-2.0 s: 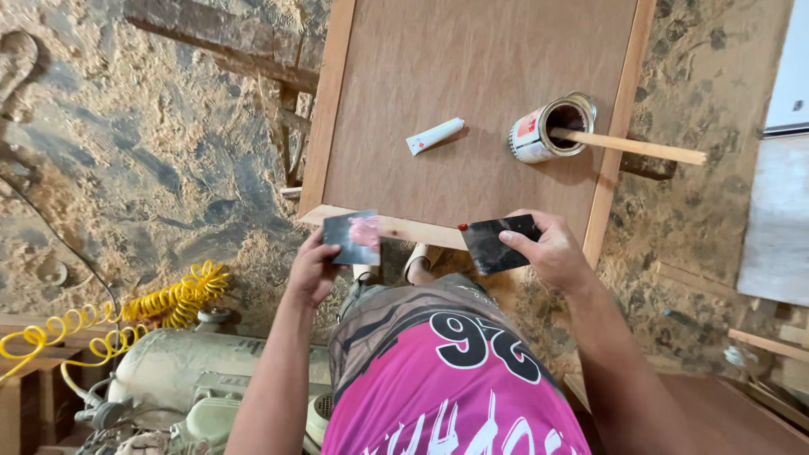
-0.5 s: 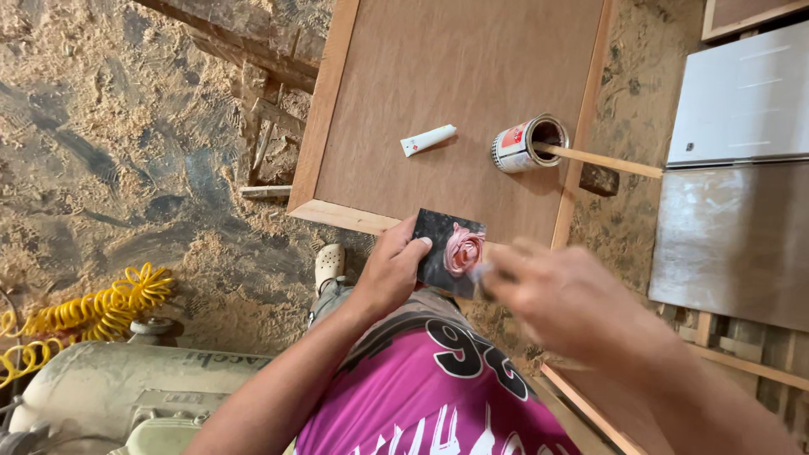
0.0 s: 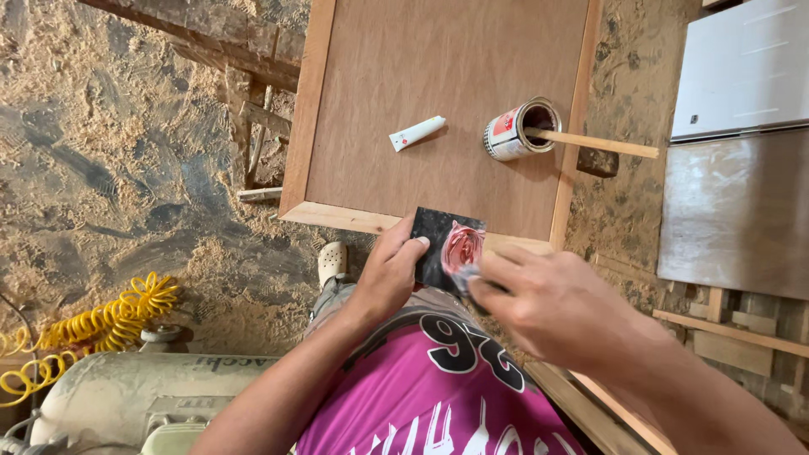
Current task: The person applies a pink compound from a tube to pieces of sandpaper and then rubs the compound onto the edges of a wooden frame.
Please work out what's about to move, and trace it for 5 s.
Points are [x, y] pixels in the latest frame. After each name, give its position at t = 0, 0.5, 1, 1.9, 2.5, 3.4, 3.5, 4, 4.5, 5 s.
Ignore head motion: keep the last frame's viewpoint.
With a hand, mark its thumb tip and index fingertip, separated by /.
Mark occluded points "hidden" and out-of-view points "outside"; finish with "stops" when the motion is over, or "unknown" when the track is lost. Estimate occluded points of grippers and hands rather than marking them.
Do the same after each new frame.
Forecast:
metal plate with pink putty: [446, 250] [455, 251] [461, 258] [459, 250] [456, 244] [458, 242] [460, 244] [463, 250] [466, 250] [471, 249]
dark metal scraper blade: [473, 281] [482, 263] [500, 249] [488, 279] [488, 275] [491, 266] [516, 275] [489, 268] [493, 255] [508, 245]
left hand: [423, 239]/[440, 229] [433, 239]/[449, 234] [440, 241]/[452, 246] [435, 236]/[451, 237] [430, 231]/[451, 227] [433, 227]/[453, 226] [434, 230]/[453, 227] [440, 236]/[460, 234] [446, 234]/[465, 234] [449, 230]/[466, 240]
right hand: [506, 301]/[482, 278] [507, 298]/[494, 277] [513, 287]/[498, 261] [514, 312]/[506, 292] [516, 309]/[509, 289] [528, 296]/[508, 276] [537, 289]/[514, 271] [528, 292]/[510, 274] [520, 288]/[506, 269] [528, 284]/[511, 265]

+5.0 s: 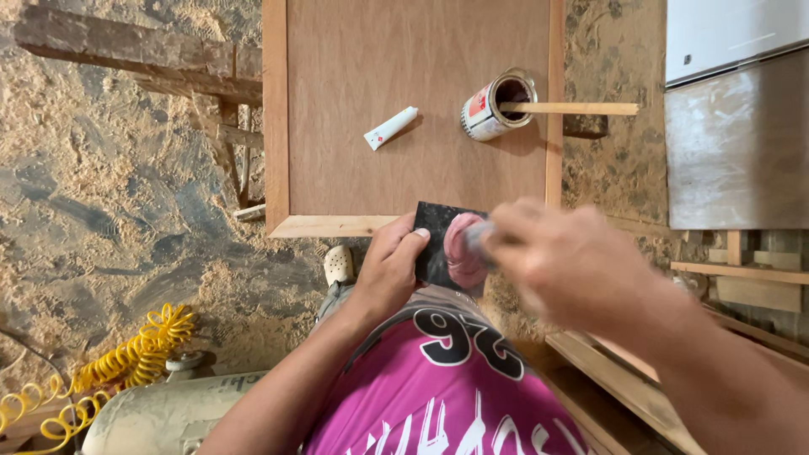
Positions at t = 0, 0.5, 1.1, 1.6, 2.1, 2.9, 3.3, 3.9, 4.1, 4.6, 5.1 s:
metal plate with pink putty: [450, 246] [456, 245] [453, 234] [449, 238] [445, 236] [442, 217] [425, 206] [426, 213] [431, 203] [425, 208] [437, 228]
dark metal scraper blade: [482, 239] [494, 240] [475, 265] [485, 243] [529, 254] [515, 254] [553, 251] [536, 241] [518, 235] [549, 212] [517, 214]
left hand: [424, 230]/[444, 237] [429, 228]/[442, 239] [424, 219]/[444, 221] [423, 223]/[445, 224] [410, 222]/[434, 221] [406, 206]/[415, 209] [389, 191]/[407, 192] [389, 195]/[405, 196] [395, 195]/[410, 191] [392, 185]/[410, 190] [419, 201]/[429, 217]
right hand: [507, 277]/[486, 260] [506, 276]/[498, 263] [503, 297]/[498, 276] [505, 277]/[491, 257] [527, 264]/[514, 254] [524, 303]/[507, 249] [560, 251]/[552, 244] [554, 236]/[541, 236] [523, 245]/[522, 240] [562, 203]/[553, 198] [526, 193]/[517, 190]

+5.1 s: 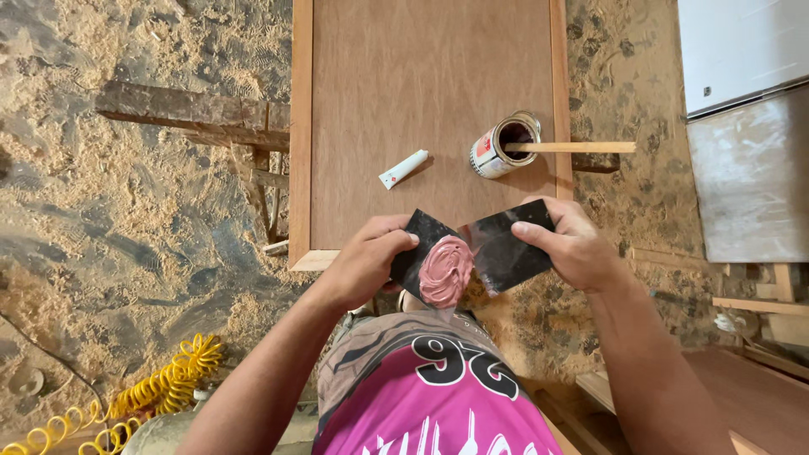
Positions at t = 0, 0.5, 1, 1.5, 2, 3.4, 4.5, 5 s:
metal plate with pink putty: [431, 260] [438, 232] [465, 196] [535, 212] [535, 195] [513, 223] [450, 204] [431, 245]
dark metal scraper blade: [509, 246] [479, 254] [634, 253] [616, 308] [605, 272] [627, 231] [556, 233] [494, 267]
left hand: [413, 236]/[423, 250] [431, 206]/[425, 220] [420, 181]/[448, 173] [488, 205]/[514, 191] [489, 187]/[517, 164] [481, 198]/[499, 196] [416, 195]/[440, 176] [406, 237]/[422, 230]
right hand: [517, 226]/[509, 224] [483, 238]/[484, 243] [656, 266]/[663, 243] [605, 305]/[628, 289] [591, 259]/[604, 240] [659, 221]/[637, 208] [569, 241]/[572, 226] [528, 285]/[495, 264]

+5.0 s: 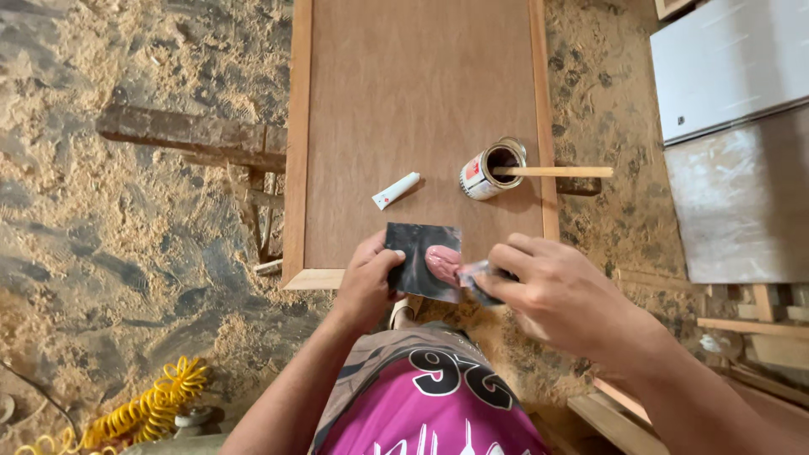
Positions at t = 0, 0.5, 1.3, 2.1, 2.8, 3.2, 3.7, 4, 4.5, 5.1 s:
metal plate with pink putty: [423, 262] [420, 278] [426, 269] [446, 266] [395, 274] [272, 241] [238, 312] [252, 322] [257, 327] [257, 328]
dark metal scraper blade: [483, 282] [459, 307] [481, 307] [524, 287] [451, 292] [357, 266] [296, 269] [296, 283] [292, 268] [296, 269]
left hand: [399, 253]/[414, 247] [396, 267]/[409, 267] [400, 265]/[404, 264] [419, 259]/[439, 248] [371, 265]/[383, 261] [247, 243]/[255, 230] [215, 312]/[226, 299] [229, 320]/[238, 311] [235, 325]/[246, 316] [235, 326]/[246, 317]
right hand: [515, 299]/[484, 278] [485, 321]/[458, 304] [492, 345]/[470, 300] [533, 272]/[517, 264] [475, 302]/[443, 294] [360, 269]/[347, 260] [307, 271]/[300, 265] [309, 287]/[293, 280] [300, 276]/[284, 265] [302, 276]/[292, 262]

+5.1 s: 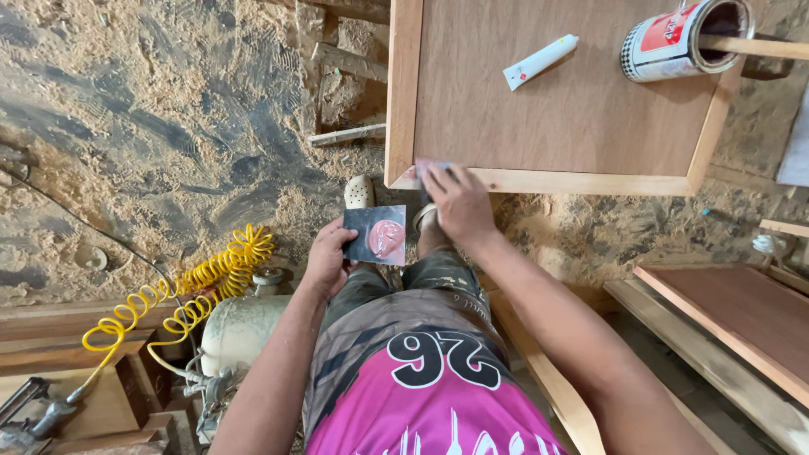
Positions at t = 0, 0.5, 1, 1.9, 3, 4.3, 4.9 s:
metal plate with pink putty: [375, 235] [373, 236] [381, 219] [385, 195] [336, 210] [333, 216] [343, 210]
dark metal scraper blade: [427, 174] [434, 178] [449, 181] [409, 241] [421, 186] [414, 180] [425, 199]
left hand: [351, 232]/[361, 222] [351, 233]/[360, 222] [360, 220]/[368, 212] [364, 195]/[369, 183] [320, 217]/[324, 205] [318, 223]/[321, 210] [328, 215]/[332, 202]
right hand: [434, 184]/[422, 166] [451, 188]/[435, 170] [475, 186]/[456, 175] [437, 247]/[414, 240] [440, 192]/[418, 184] [431, 185]/[417, 172] [439, 201]/[423, 190]

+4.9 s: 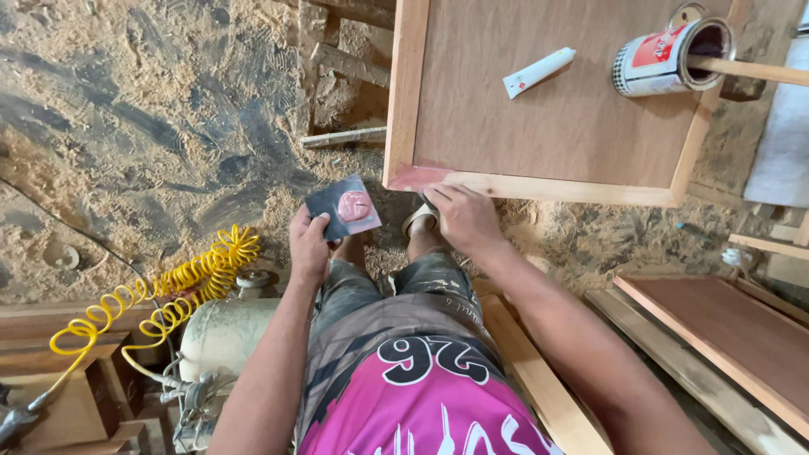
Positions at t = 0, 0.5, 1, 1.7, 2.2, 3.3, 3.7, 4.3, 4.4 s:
metal plate with pink putty: [343, 209] [354, 215] [373, 215] [395, 198] [397, 206] [424, 158] [398, 205] [401, 213] [397, 217]
dark metal scraper blade: [427, 200] [430, 173] [448, 206] [467, 186] [477, 209] [490, 184] [480, 183] [464, 197] [473, 183]
left hand: [326, 214]/[331, 201] [335, 219]/[341, 207] [355, 214]/[362, 205] [376, 201]/[383, 190] [379, 205]/[386, 197] [405, 163]/[412, 151] [383, 204]/[391, 194] [379, 218]/[387, 196] [374, 219]/[382, 199]
right hand: [441, 202]/[426, 191] [447, 189]/[434, 166] [466, 212]/[446, 190] [481, 196]/[468, 177] [496, 212]/[473, 193] [502, 196]/[486, 175] [497, 187]/[481, 176] [474, 200]/[461, 186] [489, 192]/[477, 172]

